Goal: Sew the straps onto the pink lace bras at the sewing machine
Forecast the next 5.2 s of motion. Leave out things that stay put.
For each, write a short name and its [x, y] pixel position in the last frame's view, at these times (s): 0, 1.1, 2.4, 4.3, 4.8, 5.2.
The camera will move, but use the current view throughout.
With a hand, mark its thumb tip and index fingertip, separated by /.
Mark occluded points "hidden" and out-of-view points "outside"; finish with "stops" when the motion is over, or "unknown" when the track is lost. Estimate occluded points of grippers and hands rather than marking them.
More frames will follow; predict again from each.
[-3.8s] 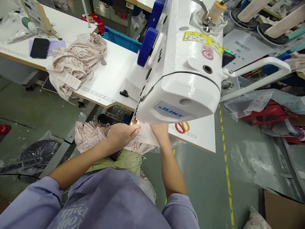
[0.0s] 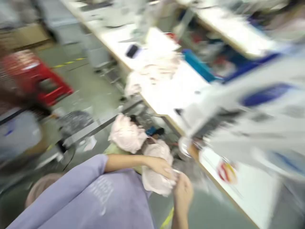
pink lace bra: [158, 172] [189, 176] [186, 177] [203, 165] stops
pink bra strap: hidden hidden [202, 172] [214, 156] [215, 155] [213, 153]
left hand: [177, 182]/[169, 180] [202, 164]/[182, 161] [191, 172]/[181, 170] [211, 152]/[211, 152] [213, 152]/[213, 151] [209, 151]/[209, 151]

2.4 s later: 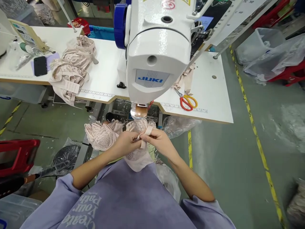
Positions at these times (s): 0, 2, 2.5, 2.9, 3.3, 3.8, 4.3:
pink lace bra: [139, 148] [143, 128] [143, 127] [143, 126] [144, 122] [145, 121] [147, 121]
pink bra strap: [147, 133] [147, 114] [146, 113] [144, 112] [140, 112] hidden hidden
left hand: [142, 140]/[136, 144] [141, 113]/[145, 111] [141, 112]/[145, 110] [139, 114]/[143, 112] [137, 115]/[140, 118] [135, 116]/[139, 114] [147, 123]/[145, 111]

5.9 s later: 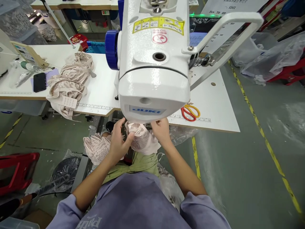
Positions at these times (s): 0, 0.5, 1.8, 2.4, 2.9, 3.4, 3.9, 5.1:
pink lace bra: [143, 139] [140, 137] [149, 163] [133, 168] [134, 170] [138, 157] [144, 158] [134, 149]
pink bra strap: hidden [143, 128] [145, 148] [123, 158] [87, 137] [129, 147] [140, 159] [137, 157]
left hand: [133, 133]/[127, 120] [139, 134]/[128, 124] [136, 144]/[139, 151] [123, 144]/[130, 151] [51, 115]/[52, 117] [126, 148]/[126, 154] [140, 162]/[131, 168] [134, 156]/[135, 162]
right hand: [150, 115]/[149, 112] [144, 131]/[148, 128] [148, 150]/[145, 150] [134, 169]/[133, 171] [155, 166]/[155, 165] [137, 155]/[134, 154] [140, 158]/[139, 161] [137, 158]/[139, 155]

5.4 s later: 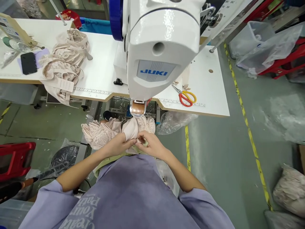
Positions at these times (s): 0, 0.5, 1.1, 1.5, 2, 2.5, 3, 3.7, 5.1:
pink lace bra: [136, 129] [132, 127] [134, 126] [137, 126] [136, 126] [138, 126] [139, 125] [138, 126] [131, 113]
pink bra strap: [138, 141] [135, 134] [137, 132] hidden hidden hidden [134, 143] [137, 144] hidden
left hand: [137, 141]/[132, 144] [134, 129]/[134, 134] [136, 131]/[136, 134] [138, 136]/[135, 140] [138, 135]/[132, 140] [141, 136]/[135, 140] [142, 133]/[134, 137] [140, 127]/[139, 127] [134, 124]/[139, 111]
right hand: [137, 143]/[136, 140] [139, 135]/[135, 134] [139, 132]/[138, 132] [141, 136]/[139, 137] [141, 136]/[142, 138] [145, 137]/[147, 135] [142, 133]/[141, 134] [145, 129]/[143, 129] [143, 107]/[141, 109]

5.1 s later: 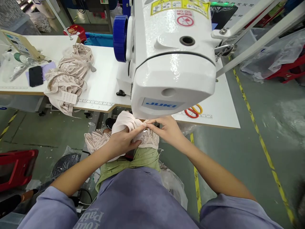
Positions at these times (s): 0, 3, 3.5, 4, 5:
pink lace bra: [135, 129] [138, 129] [138, 130] [139, 130] [145, 143]
left hand: [138, 140]/[143, 127] [142, 136]/[140, 121] [141, 136]/[140, 121] [145, 138]/[134, 118] [146, 149]/[143, 159]

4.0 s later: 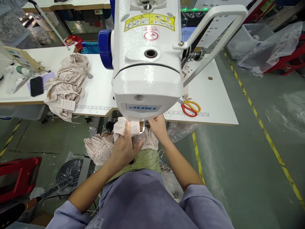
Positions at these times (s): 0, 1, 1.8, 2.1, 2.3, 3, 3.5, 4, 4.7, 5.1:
pink lace bra: [134, 132] [142, 145] [143, 140] [146, 143] [144, 144] [139, 146] [137, 147] [135, 145] [137, 147] [144, 150]
red and yellow scissors: hidden hidden [187, 109] [187, 102] [184, 112] [142, 166] [140, 171] [130, 168] [158, 127] [158, 127]
left hand: [141, 140]/[128, 121] [143, 151]/[141, 161] [138, 145]/[133, 153] [136, 143]/[132, 151] [136, 143]/[134, 150] [134, 148]/[134, 154] [131, 144]/[129, 151] [130, 143]/[130, 152] [130, 143]/[130, 151] [134, 154]/[136, 147]
right hand: [146, 112]/[146, 106] [144, 151]/[143, 153] [142, 145]/[139, 144] [189, 105]/[186, 100] [185, 114]/[186, 110] [151, 163]/[150, 155] [152, 169]/[151, 158] [146, 162]/[146, 153] [166, 128]/[168, 120] [153, 142]/[155, 143]

